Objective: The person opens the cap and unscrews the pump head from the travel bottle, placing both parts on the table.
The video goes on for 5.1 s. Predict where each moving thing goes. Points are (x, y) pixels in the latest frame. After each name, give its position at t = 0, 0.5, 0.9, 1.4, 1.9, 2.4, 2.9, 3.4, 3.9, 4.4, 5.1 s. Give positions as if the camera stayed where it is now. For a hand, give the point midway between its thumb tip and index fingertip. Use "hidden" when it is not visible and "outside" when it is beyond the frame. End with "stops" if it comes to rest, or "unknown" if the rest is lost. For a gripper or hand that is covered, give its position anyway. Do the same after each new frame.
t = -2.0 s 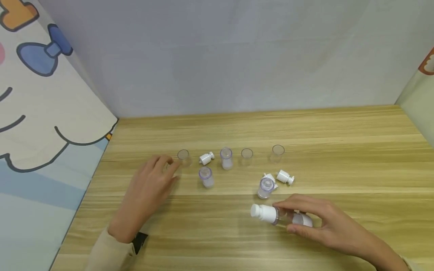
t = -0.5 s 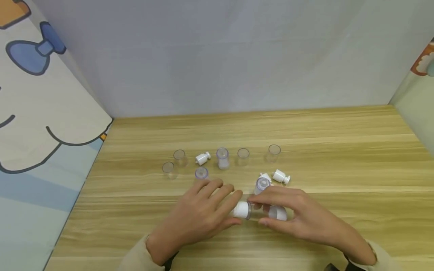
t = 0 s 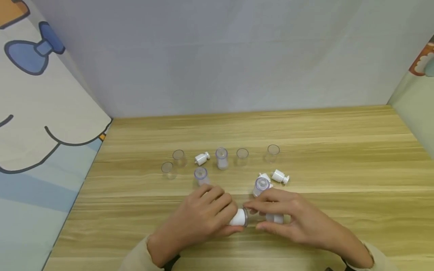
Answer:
clear travel bottle body: (263, 217) (253, 212) (263, 213) (261, 217) (253, 227) (250, 226) (254, 224) (253, 225) (251, 228) stops
white pump head: (236, 217) (226, 214) (234, 211) (235, 219) (233, 223) (233, 217) (238, 215) (234, 219) (232, 222) (235, 218) (233, 224)
left hand: (233, 212) (225, 208) (236, 209) (234, 217) (237, 224) (238, 216) (235, 209) (238, 218) (233, 224) (236, 213) (238, 227)
right hand: (245, 212) (238, 212) (244, 208) (245, 215) (239, 222) (237, 222) (241, 219) (239, 221) (237, 223) stops

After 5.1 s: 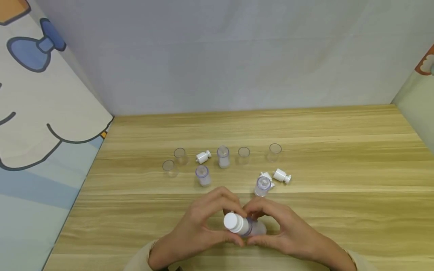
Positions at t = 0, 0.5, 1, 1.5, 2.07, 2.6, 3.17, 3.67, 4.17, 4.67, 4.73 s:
white pump head: (235, 223) (233, 223) (236, 221) (234, 214) (235, 191) (237, 182) (238, 181) (240, 180) stops
left hand: (240, 225) (238, 225) (237, 218) (234, 213) (232, 188) (239, 178) (236, 178) (236, 178) stops
right hand: (241, 223) (240, 224) (243, 223) (245, 223) (249, 222) stops

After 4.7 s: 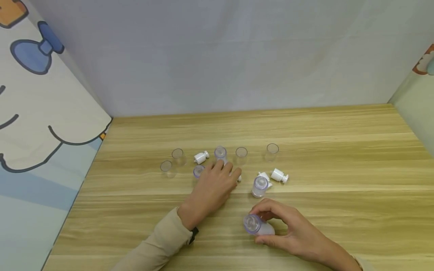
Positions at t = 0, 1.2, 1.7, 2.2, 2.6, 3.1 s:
clear travel bottle body: (258, 227) (238, 213) (231, 193) (230, 189) stops
white pump head: (239, 178) (228, 177) stops
left hand: (231, 176) (214, 183) (203, 195) stops
right hand: (248, 222) (230, 209) (225, 190) (225, 186) stops

